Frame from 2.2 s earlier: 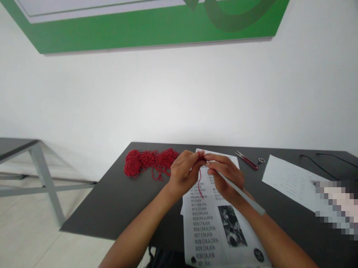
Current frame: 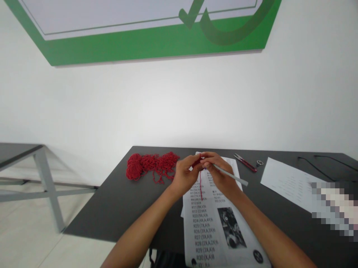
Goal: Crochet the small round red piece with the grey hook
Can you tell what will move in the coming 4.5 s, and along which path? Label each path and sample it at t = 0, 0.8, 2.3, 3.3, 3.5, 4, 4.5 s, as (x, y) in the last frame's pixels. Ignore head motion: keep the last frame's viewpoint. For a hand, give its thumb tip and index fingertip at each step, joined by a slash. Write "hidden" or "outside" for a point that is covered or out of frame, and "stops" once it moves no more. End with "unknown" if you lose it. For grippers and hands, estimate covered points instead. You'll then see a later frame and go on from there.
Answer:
grey crochet hook: (226, 173) (226, 180) (227, 173) (226, 169) (224, 166) (226, 167) (228, 163)
small round red crochet piece: (201, 162) (199, 168) (194, 163) (194, 166) (200, 167) (202, 167) (204, 168)
left hand: (205, 164)/(205, 157) (202, 159)/(202, 155) (194, 161)/(196, 154) (192, 161)/(194, 161) (199, 165)/(198, 162) (207, 166)/(198, 161) (207, 162)/(204, 162)
right hand: (205, 163)/(200, 163) (204, 166)/(199, 166) (212, 164)/(206, 167) (214, 161)/(211, 166) (215, 158)/(212, 164) (214, 159)/(211, 160) (211, 160)/(208, 160)

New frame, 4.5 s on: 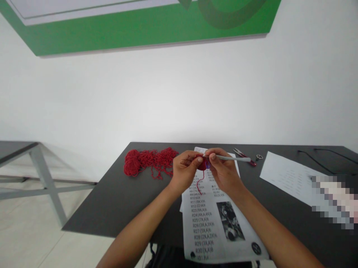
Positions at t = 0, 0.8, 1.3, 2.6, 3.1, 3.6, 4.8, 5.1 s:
left hand: (206, 158)/(203, 157) (202, 158)/(198, 154) (203, 161)/(199, 156) (204, 161)/(199, 157) (203, 161)/(199, 156) (204, 161)/(199, 157) (199, 151)/(201, 156) (194, 149)/(190, 162)

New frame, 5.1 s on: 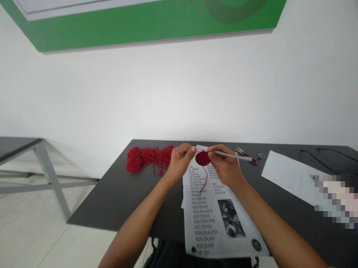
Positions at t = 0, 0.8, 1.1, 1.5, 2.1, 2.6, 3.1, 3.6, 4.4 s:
grey crochet hook: (228, 155) (229, 156) (230, 159) (236, 153) (240, 152) (239, 161) (214, 177) (224, 171) (230, 164)
small round red crochet piece: (202, 158) (203, 161) (203, 159) (205, 159) (204, 159) (201, 157) (204, 157) (194, 153) (200, 156)
left hand: (196, 147)/(191, 160) (186, 145)/(199, 143) (206, 157)/(202, 140) (209, 159)/(204, 142) (207, 159)/(203, 141) (206, 158)/(204, 142) (207, 155)/(204, 144) (198, 150)/(195, 140) (203, 155)/(202, 146)
right hand: (208, 153)/(211, 150) (209, 156)/(212, 153) (207, 155)/(210, 153) (216, 150)/(210, 152) (219, 148)/(214, 152) (213, 155)/(209, 156) (206, 163)/(200, 157) (203, 159)/(203, 158) (208, 155)/(203, 157)

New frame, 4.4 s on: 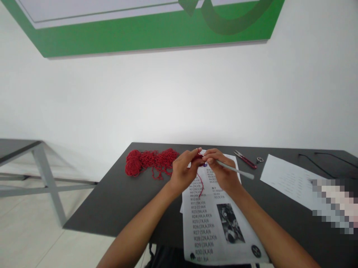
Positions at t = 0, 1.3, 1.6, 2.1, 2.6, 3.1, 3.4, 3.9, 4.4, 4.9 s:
grey crochet hook: (229, 167) (223, 177) (225, 175) (224, 163) (232, 161) (238, 156) (240, 159) (235, 171) (214, 180) (220, 185)
left hand: (202, 159)/(201, 150) (195, 154)/(195, 147) (192, 153)/(194, 148) (195, 155)/(198, 152) (207, 162)/(202, 152) (209, 161)/(202, 150) (209, 161)/(202, 151) (204, 160)/(203, 151) (208, 162)/(205, 149) (201, 154)/(203, 150)
right hand: (207, 159)/(202, 160) (205, 166)/(202, 165) (206, 166)/(204, 165) (215, 156)/(212, 162) (210, 156)/(208, 156) (218, 152)/(213, 156) (215, 154)/(212, 158) (208, 163)/(205, 163) (206, 166)/(201, 159) (205, 169)/(199, 162)

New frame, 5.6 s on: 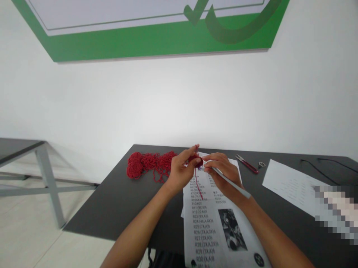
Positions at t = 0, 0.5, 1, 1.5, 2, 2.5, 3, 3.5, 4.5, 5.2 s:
grey crochet hook: (227, 179) (225, 178) (232, 172) (232, 178) (231, 175) (231, 175) (230, 173) (232, 165) (241, 162) (216, 184)
small round red crochet piece: (196, 162) (194, 158) (200, 162) (203, 168) (201, 167) (197, 164) (195, 164) (201, 162) (203, 166) (201, 161)
left hand: (199, 159)/(199, 145) (195, 156)/(195, 144) (203, 162)/(201, 148) (204, 160)/(203, 149) (200, 162)/(199, 146) (196, 160)/(197, 146) (196, 160)/(199, 149) (207, 164)/(201, 147) (209, 165)/(203, 148) (205, 166)/(203, 150)
right hand: (205, 169)/(203, 169) (206, 166)/(203, 163) (211, 163)/(205, 164) (210, 166)/(204, 165) (212, 168)/(207, 168) (214, 169)/(209, 168) (215, 166)/(212, 168) (217, 158)/(212, 159) (218, 158)/(214, 161) (206, 171)/(198, 167)

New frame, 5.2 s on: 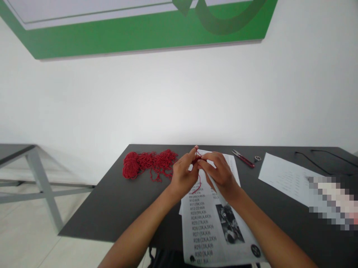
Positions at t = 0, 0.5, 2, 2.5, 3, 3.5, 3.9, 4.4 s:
grey crochet hook: (213, 181) (226, 173) (228, 170) (227, 174) (227, 174) (226, 172) (225, 166) (226, 161)
small round red crochet piece: (197, 159) (196, 160) (198, 164) (198, 165) (196, 164) (191, 162) (191, 163) (196, 162)
left hand: (201, 163)/(199, 148) (199, 155)/(195, 144) (198, 156)/(199, 152) (199, 158)/(199, 152) (196, 158)/(196, 150) (191, 157)/(193, 150) (189, 160)/(193, 153) (205, 163)/(200, 151)
right hand: (202, 168)/(194, 165) (204, 163)/(199, 162) (204, 162)/(200, 161) (203, 164)/(203, 165) (203, 166)/(202, 166) (206, 166)/(205, 166) (211, 161)/(208, 164) (209, 158)/(208, 157)

